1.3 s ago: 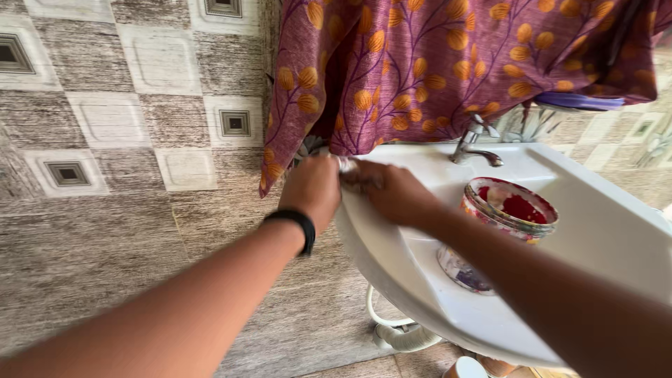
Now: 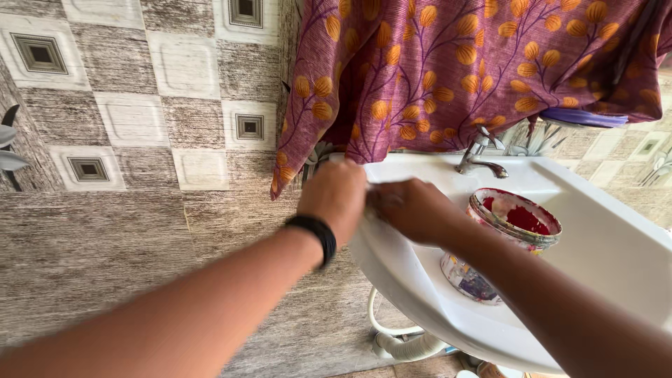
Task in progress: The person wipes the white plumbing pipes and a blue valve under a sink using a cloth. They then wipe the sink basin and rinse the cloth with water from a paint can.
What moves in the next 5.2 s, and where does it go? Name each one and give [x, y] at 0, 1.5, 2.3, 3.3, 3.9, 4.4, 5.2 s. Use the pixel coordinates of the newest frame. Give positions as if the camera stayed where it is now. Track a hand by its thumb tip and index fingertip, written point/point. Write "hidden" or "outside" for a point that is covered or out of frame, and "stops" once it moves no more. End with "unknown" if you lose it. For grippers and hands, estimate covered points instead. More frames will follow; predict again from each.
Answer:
yellowish cleaning cloth: [371, 198] [382, 176] [381, 172] [386, 181] [371, 168] [407, 220] [403, 215]
left hand: [350, 181]/[354, 186] [362, 163]/[363, 163] [363, 165]/[362, 164] [366, 170]/[365, 172] [361, 157]/[357, 159] [381, 207]/[379, 208] [372, 200]/[375, 203]
right hand: [374, 209]/[367, 198] [373, 183]/[373, 172] [372, 183]/[373, 171] [374, 194]/[374, 185] [363, 176]/[367, 165] [396, 225]/[392, 215] [392, 220]/[389, 212]

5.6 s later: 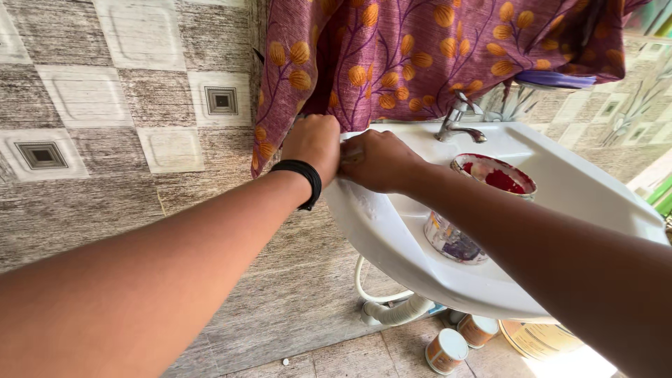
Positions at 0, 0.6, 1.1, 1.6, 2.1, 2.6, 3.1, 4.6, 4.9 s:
yellowish cleaning cloth: [350, 158] [368, 202] [340, 171] [402, 262] [614, 334] [656, 291] [473, 306] [603, 229] [569, 160]
left hand: [328, 139]/[330, 142] [337, 189]/[338, 195] [320, 148]/[321, 152] [367, 231]/[368, 234] [572, 318]/[563, 326] [621, 292]/[613, 298] [435, 304]/[436, 309] [605, 223]/[586, 226] [568, 155]/[566, 148]
right hand: [334, 179]/[339, 161] [352, 224]/[352, 205] [328, 213]/[333, 170] [412, 279]/[389, 255] [624, 347]/[599, 336] [649, 298]/[628, 268] [495, 334]/[479, 289] [615, 215]/[587, 202] [578, 160]/[565, 147]

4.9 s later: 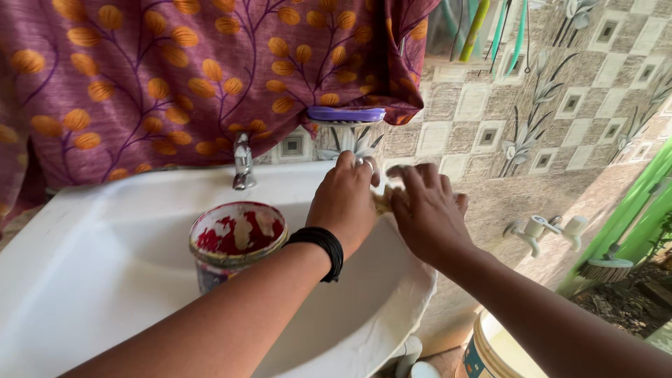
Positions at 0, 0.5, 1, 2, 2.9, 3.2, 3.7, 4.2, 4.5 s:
yellowish cleaning cloth: [382, 200] [368, 179] [369, 191] [322, 298] [326, 337] [357, 293] [349, 236] [393, 274] [293, 346]
left hand: [368, 196]/[370, 187] [354, 172]/[355, 174] [356, 189]/[361, 184] [303, 301]/[314, 297] [276, 368]/[282, 375] [371, 330]/[370, 343] [380, 281]/[373, 291] [410, 300]/[397, 325] [322, 345]/[293, 366]
right hand: [394, 199]/[393, 183] [368, 176]/[381, 170] [373, 181]/[391, 192] [337, 289]/[338, 285] [318, 332]/[305, 315] [372, 308]/[369, 301] [388, 264]/[356, 243] [405, 291]/[391, 279] [348, 340]/[343, 337]

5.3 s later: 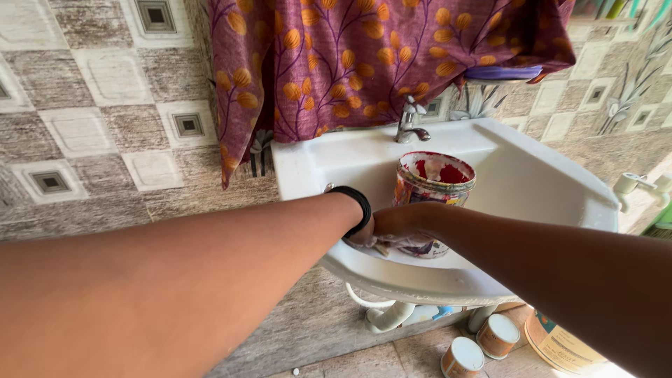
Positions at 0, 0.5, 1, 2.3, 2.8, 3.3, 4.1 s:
yellowish cleaning cloth: [386, 245] [385, 265] [459, 267] [563, 201] [546, 256] [533, 288] [542, 163]
left hand: [393, 252]/[380, 262] [397, 247]/[386, 259] [473, 249]/[465, 267] [546, 211]/[528, 200] [528, 266]/[519, 227] [528, 315]/[513, 259] [587, 188]/[533, 158]
right hand: [359, 238]/[354, 242] [377, 263]/[368, 267] [476, 269]/[462, 267] [559, 199]/[578, 192] [543, 251]/[568, 260] [520, 259]/[504, 250] [540, 153]/[524, 160]

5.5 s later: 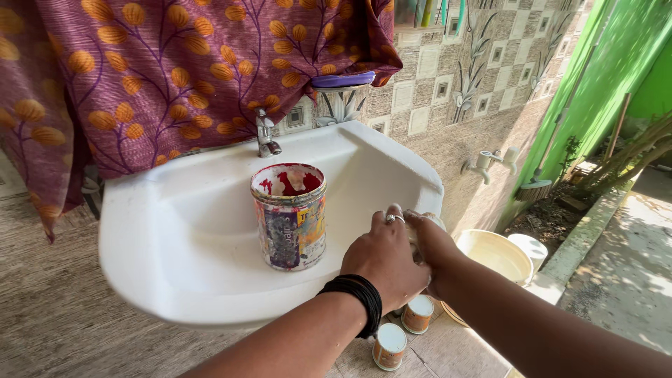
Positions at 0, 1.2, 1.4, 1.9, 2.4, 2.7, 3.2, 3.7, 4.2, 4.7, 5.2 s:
yellowish cleaning cloth: [416, 242] [405, 234] [429, 208] [425, 196] [410, 235] [365, 276] [190, 245] [119, 231] [143, 173] [141, 178] [155, 232]
left hand: [420, 271]/[389, 216] [400, 260]/[377, 225] [430, 235]/[402, 211] [438, 224]/[403, 202] [414, 271]/[387, 240] [363, 320]/[335, 255] [127, 250]/[121, 266] [62, 235]/[53, 216] [99, 176]/[115, 185] [92, 176]/[103, 183] [114, 223]/[118, 234]
right hand: [404, 209]/[389, 230] [391, 207]/[376, 225] [411, 190]/[399, 205] [411, 184]/[405, 196] [402, 217]/[383, 235] [366, 250]/[345, 279] [206, 223]/[194, 275] [128, 235]/[114, 206] [153, 177]/[138, 171] [152, 179]/[127, 177] [151, 236]/[146, 227]

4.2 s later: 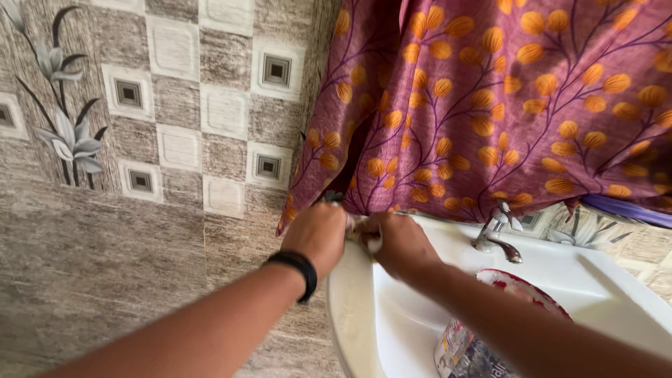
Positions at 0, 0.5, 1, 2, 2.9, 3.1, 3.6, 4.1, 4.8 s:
yellowish cleaning cloth: [362, 233] [359, 236] [369, 314] [365, 241] [378, 281] [368, 260] [367, 243] [368, 271] [375, 243]
left hand: [335, 223]/[339, 233] [331, 222]/[333, 229] [346, 291]/[341, 297] [356, 221]/[355, 221] [361, 265]/[359, 268] [356, 239]/[356, 242] [357, 227]/[354, 222] [354, 253]/[350, 253] [364, 231]/[360, 230]
right hand: [368, 240]/[357, 227] [366, 240]/[347, 227] [364, 315]/[360, 299] [362, 243]/[370, 242] [363, 296]/[372, 285] [359, 268]/[368, 262] [372, 250]/[373, 243] [369, 284]/[370, 275] [366, 249]/[376, 245]

